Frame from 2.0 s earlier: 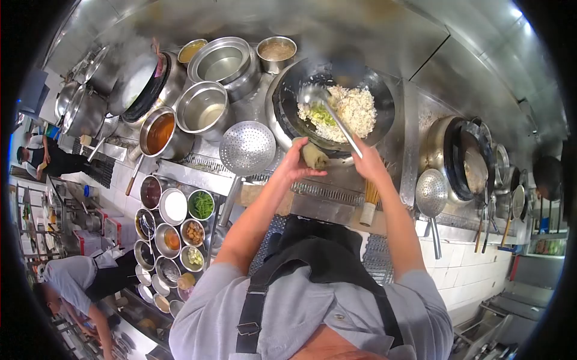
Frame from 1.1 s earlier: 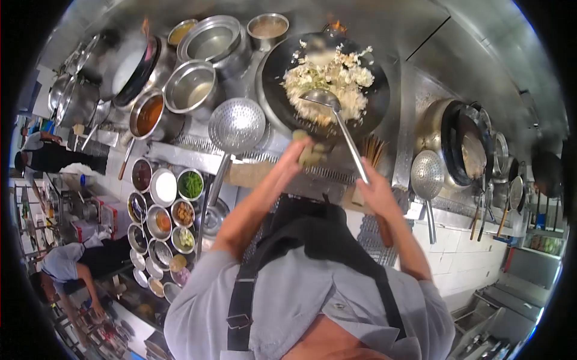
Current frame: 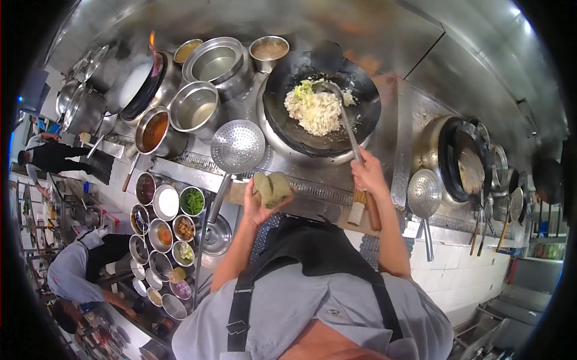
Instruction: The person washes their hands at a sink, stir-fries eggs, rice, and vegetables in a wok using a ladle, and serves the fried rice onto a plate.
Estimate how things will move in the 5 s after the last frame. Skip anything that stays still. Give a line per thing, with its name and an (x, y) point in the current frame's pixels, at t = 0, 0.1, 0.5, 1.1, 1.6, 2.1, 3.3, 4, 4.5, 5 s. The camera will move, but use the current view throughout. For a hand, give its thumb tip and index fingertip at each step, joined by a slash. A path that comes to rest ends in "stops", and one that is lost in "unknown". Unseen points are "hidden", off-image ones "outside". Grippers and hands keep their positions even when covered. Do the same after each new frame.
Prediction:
black wok: (322, 103) (322, 103) (322, 103) (322, 103) (322, 103) (322, 103) (317, 121) (313, 129) (318, 114) (312, 123)
metal ladle with wooden handle: (348, 126) (359, 115) (330, 132) (333, 140) (333, 140) (340, 133) (341, 142) (374, 98) (317, 104) (326, 87)
olive-green cloth: (272, 188) (271, 190) (288, 173) (309, 188) (307, 191) (307, 152) (295, 193) (297, 187) (300, 173) (294, 197)
fried rice with egg and vegetables: (316, 108) (316, 107) (322, 111) (315, 119) (315, 119) (316, 115) (318, 99) (300, 137) (303, 128) (311, 124)
left hand: (251, 176)/(282, 177) (250, 176)/(280, 175) (276, 161)/(291, 159) (295, 182)/(299, 177) (299, 183)/(304, 176) (296, 139)/(310, 144) (303, 179)/(305, 172) (297, 181)/(300, 176) (303, 171)/(305, 168) (300, 189)/(302, 183)
right hand: (355, 157)/(353, 150) (358, 141)/(357, 137) (349, 165)/(348, 143) (316, 184)/(322, 167) (300, 186)/(303, 172) (351, 172)/(357, 152) (352, 181)/(351, 161) (391, 33)/(385, 43) (322, 65)/(323, 68) (322, 49)/(327, 60)

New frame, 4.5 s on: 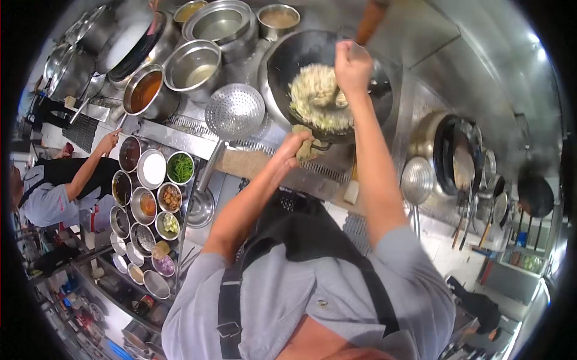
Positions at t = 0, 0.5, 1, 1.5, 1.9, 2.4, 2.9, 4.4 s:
black wok: (329, 86) (322, 94) (326, 110) (325, 101) (324, 103) (326, 87) (332, 87) (323, 107)
metal ladle with wooden handle: (347, 72) (358, 57) (410, 79) (398, 77) (379, 69) (358, 77) (347, 75) (399, 72)
olive-green cloth: (305, 144) (295, 169) (287, 183) (301, 162) (298, 169) (310, 139) (303, 147) (294, 175)
fried rice with egg and vegetables: (321, 96) (330, 93) (359, 98) (331, 101) (333, 101) (327, 92) (327, 96) (337, 98)
left hand: (309, 142)/(311, 139) (304, 161)/(305, 155) (298, 165)/(299, 163) (306, 154)/(308, 152) (305, 158)/(307, 154) (316, 138)/(317, 135) (308, 145)/(310, 141) (302, 161)/(305, 156)
right hand: (357, 36)/(355, 39) (358, 20)/(360, 32) (414, 18)/(410, 32) (406, 26)/(399, 33) (374, 20)/(375, 30) (351, 31)/(351, 35) (357, 24)/(357, 28) (403, 10)/(397, 24)

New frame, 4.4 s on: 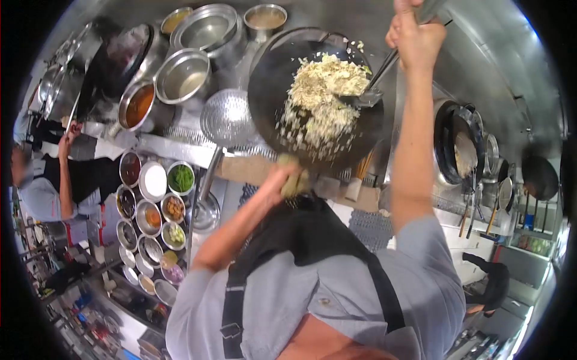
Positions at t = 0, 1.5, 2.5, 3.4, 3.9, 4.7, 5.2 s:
black wok: (316, 105) (322, 88) (313, 104) (322, 78) (322, 85) (322, 74) (322, 74)
metal ladle with wooden handle: (386, 66) (336, 70) (371, 57) (340, 102) (336, 114) (344, 118) (347, 79)
olive-green cloth: (292, 176) (299, 155) (287, 179) (303, 140) (297, 158) (305, 123) (262, 191)
fried rice with egg and vegetables: (325, 97) (321, 93) (318, 92) (314, 88) (323, 78) (316, 81) (317, 77)
left hand: (299, 163)/(301, 156) (303, 153)/(305, 148) (297, 162)/(300, 155) (305, 140)/(308, 135) (303, 151)/(305, 143) (312, 116)/(312, 115) (262, 180)/(269, 178)
right hand: outside/(380, 15) (333, 29)/(335, 30) outside/(379, 1) (343, 140)/(352, 118) (344, 160)/(352, 135) (356, 157)/(358, 136) (347, 101)/(349, 104)

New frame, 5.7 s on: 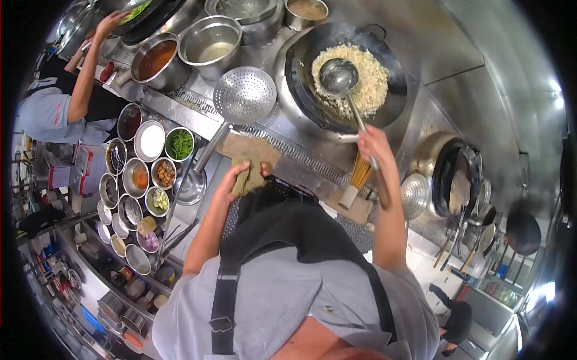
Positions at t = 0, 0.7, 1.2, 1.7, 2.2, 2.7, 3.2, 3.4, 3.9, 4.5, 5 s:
metal ladle with wooden handle: (354, 110) (403, 113) (383, 89) (378, 105) (352, 148) (359, 142) (368, 142) (373, 139) (370, 108) (376, 97) (402, 121)
olive-green cloth: (248, 176) (257, 171) (270, 170) (312, 132) (320, 137) (321, 140) (314, 148) (324, 124) (284, 164) (259, 171) (252, 173)
fried rice with egg and vegetables: (352, 81) (353, 77) (357, 80) (357, 81) (346, 92) (349, 99) (356, 86) (351, 88) (348, 82) (345, 80) (351, 81)
left hand: (248, 162)/(261, 162) (256, 158)/(272, 161) (269, 155)/(283, 159) (310, 112)/(322, 123) (328, 131)/(330, 129) (329, 135)/(329, 134) (320, 144)/(322, 136) (333, 118)/(332, 116) (293, 151)/(296, 153) (264, 160)/(267, 151) (255, 160)/(263, 158)
right hand: (365, 135)/(360, 127) (398, 139)/(396, 134) (379, 111)/(379, 114) (377, 134)/(386, 119) (360, 189)/(370, 163) (362, 190)/(370, 167) (370, 194)/(380, 170) (374, 181)/(383, 164) (364, 136)/(369, 120) (372, 128)/(373, 115) (396, 146)/(395, 135)

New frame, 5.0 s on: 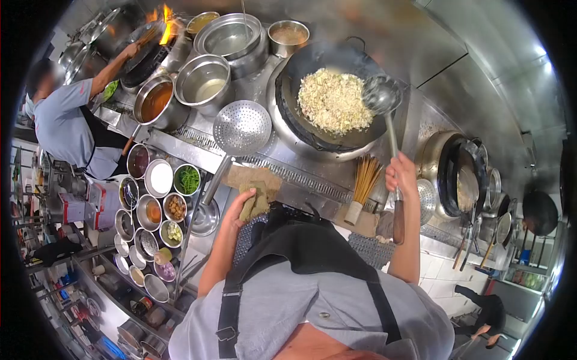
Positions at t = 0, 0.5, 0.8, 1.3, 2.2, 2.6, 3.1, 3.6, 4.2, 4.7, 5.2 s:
black wok: (334, 97) (334, 97) (333, 104) (336, 118) (336, 97) (335, 97) (335, 97) (335, 97) (338, 103) (329, 123) (335, 112)
metal ladle with wooden handle: (390, 130) (356, 128) (351, 151) (354, 144) (365, 133) (366, 106) (342, 121) (363, 115) (354, 146) (356, 140) (348, 138)
olive-green cloth: (254, 201) (317, 149) (316, 158) (305, 183) (312, 155) (270, 192) (261, 199) (263, 194) (320, 150) (295, 193) (308, 178)
fried rice with egg and vegetables: (334, 101) (338, 102) (333, 109) (348, 98) (335, 100) (336, 97) (340, 99) (339, 100) (336, 105) (350, 90) (341, 101)
left hand: (256, 189)/(264, 186) (318, 133)/(326, 141) (323, 150)/(326, 148) (312, 173)/(317, 168) (319, 146)/(319, 146) (277, 180)/(280, 178) (268, 190)/(269, 183) (265, 183)/(271, 180) (325, 145)/(326, 144) (307, 178)/(311, 171) (314, 171)/(318, 163)
right hand: (387, 156)/(386, 146) (361, 161)/(367, 142) (353, 196)/(361, 174) (356, 185)/(365, 164) (366, 172)/(374, 154) (363, 130)/(362, 126) (355, 148)/(352, 147) (363, 138)/(364, 134) (353, 190)/(361, 171) (357, 179)/(365, 158) (348, 183)/(358, 162)

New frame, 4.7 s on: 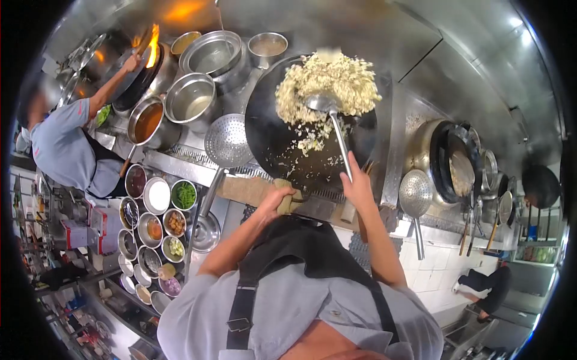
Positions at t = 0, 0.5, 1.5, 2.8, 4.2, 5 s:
black wok: (311, 124) (316, 113) (316, 112) (314, 101) (315, 114) (316, 109)
metal ladle with wooden handle: (340, 138) (332, 137) (339, 151) (338, 120) (334, 160) (333, 144)
olive-green cloth: (287, 196) (298, 180) (299, 179) (248, 202) (298, 167) (301, 168)
fried rice with egg and vegetables: (326, 90) (321, 101) (318, 100) (316, 100) (312, 116) (315, 114)
left hand: (297, 180)/(300, 173) (303, 173)/(306, 165) (306, 171)/(309, 163) (252, 198)/(250, 188) (306, 155)/(309, 154) (303, 167)/(306, 162)
right hand: (345, 175)/(351, 153) (338, 180)/(345, 158) (351, 195)/(357, 169) (345, 137)/(342, 134) (350, 196)/(352, 170) (342, 185)/(347, 161)

